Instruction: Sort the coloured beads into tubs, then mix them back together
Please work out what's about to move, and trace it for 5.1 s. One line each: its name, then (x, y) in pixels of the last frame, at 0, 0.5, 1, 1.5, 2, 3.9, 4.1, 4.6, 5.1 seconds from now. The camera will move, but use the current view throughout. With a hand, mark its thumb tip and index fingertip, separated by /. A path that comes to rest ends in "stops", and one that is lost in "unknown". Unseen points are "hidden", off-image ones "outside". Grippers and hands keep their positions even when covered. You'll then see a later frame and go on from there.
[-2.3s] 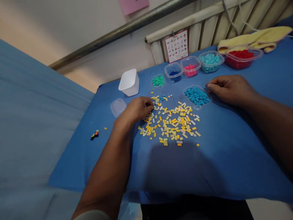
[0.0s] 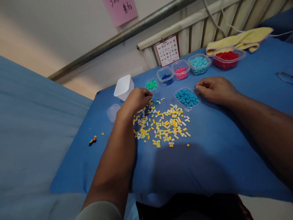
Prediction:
pile of yellow and white beads: (163, 124) (163, 124) (163, 124) (163, 124) (163, 124) (163, 124) (163, 124) (165, 126) (169, 129)
left hand: (150, 98)/(153, 97) (151, 104)/(154, 103) (153, 105)/(157, 103) (154, 100)/(159, 95) (154, 100)/(158, 98) outside/(212, 215) (146, 97)/(151, 94) (160, 105)/(166, 99) (170, 120)/(178, 111)
right hand: (197, 88)/(196, 91) (198, 89)/(197, 91) (199, 89)/(197, 91) (198, 89)/(197, 91) (198, 88)/(197, 91) (199, 98)/(205, 101) (199, 98)/(205, 101) (201, 97)/(207, 100) (202, 95)/(209, 98)

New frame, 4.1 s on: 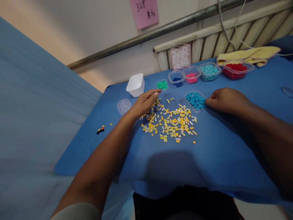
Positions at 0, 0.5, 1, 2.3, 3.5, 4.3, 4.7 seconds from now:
oblong clear plastic lid: (195, 101) (197, 99) (199, 98) (161, 95) hidden (146, 94) (193, 97)
pile of yellow and white beads: (170, 121) (172, 122) (176, 125) (169, 124) stops
left hand: (160, 92)/(162, 91) (171, 102)/(175, 98) (179, 116)/(186, 110) (131, 91)/(134, 90) (123, 116)/(123, 112) (128, 116)/(129, 110) (141, 114)/(140, 107)
right hand: (206, 101)/(211, 105) (208, 100)/(213, 104) (210, 99)/(216, 103) (171, 94)/(175, 99) (131, 108)/(134, 108) (156, 95)/(157, 97) (203, 96)/(206, 98)

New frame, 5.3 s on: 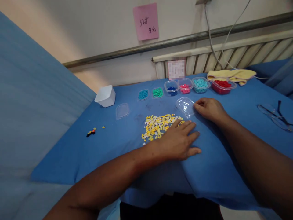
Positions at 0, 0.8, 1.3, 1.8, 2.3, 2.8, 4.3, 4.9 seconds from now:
pile of yellow and white beads: (160, 126) (161, 128) (154, 125) (156, 128) (156, 128) (160, 129) (160, 127) (155, 126)
left hand: (201, 151)/(198, 132) (166, 146)/(159, 122) (159, 131)/(157, 116) (146, 111)/(143, 104) (145, 98)/(143, 96) (163, 127)/(164, 115) (168, 129)/(163, 114) (219, 213)/(206, 203)
right hand: (195, 104)/(196, 106) (165, 128)/(163, 114) (151, 140)/(150, 119) (173, 120)/(170, 112) (180, 116)/(187, 105) (169, 128)/(165, 129) (175, 124)/(171, 124) (176, 128)/(174, 128)

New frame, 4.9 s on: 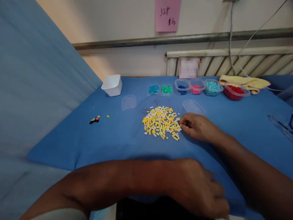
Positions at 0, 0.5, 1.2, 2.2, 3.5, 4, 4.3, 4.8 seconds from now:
left hand: (225, 216)/(210, 204) (210, 219)/(198, 214) (218, 210)/(217, 215) (213, 217)/(203, 213) unknown
right hand: (183, 126)/(181, 127) (194, 112)/(193, 111) (192, 116)/(195, 106) (173, 110)/(169, 110) (189, 104)/(187, 103) (179, 115)/(175, 118) (181, 114)/(177, 117) (184, 105)/(185, 107)

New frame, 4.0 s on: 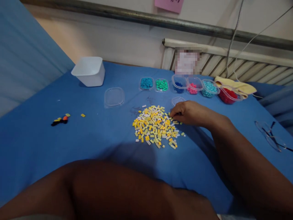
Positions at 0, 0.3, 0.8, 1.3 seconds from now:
right hand: (176, 118)/(171, 121) (178, 117)/(173, 120) (183, 107)/(183, 109) (169, 121)/(164, 123)

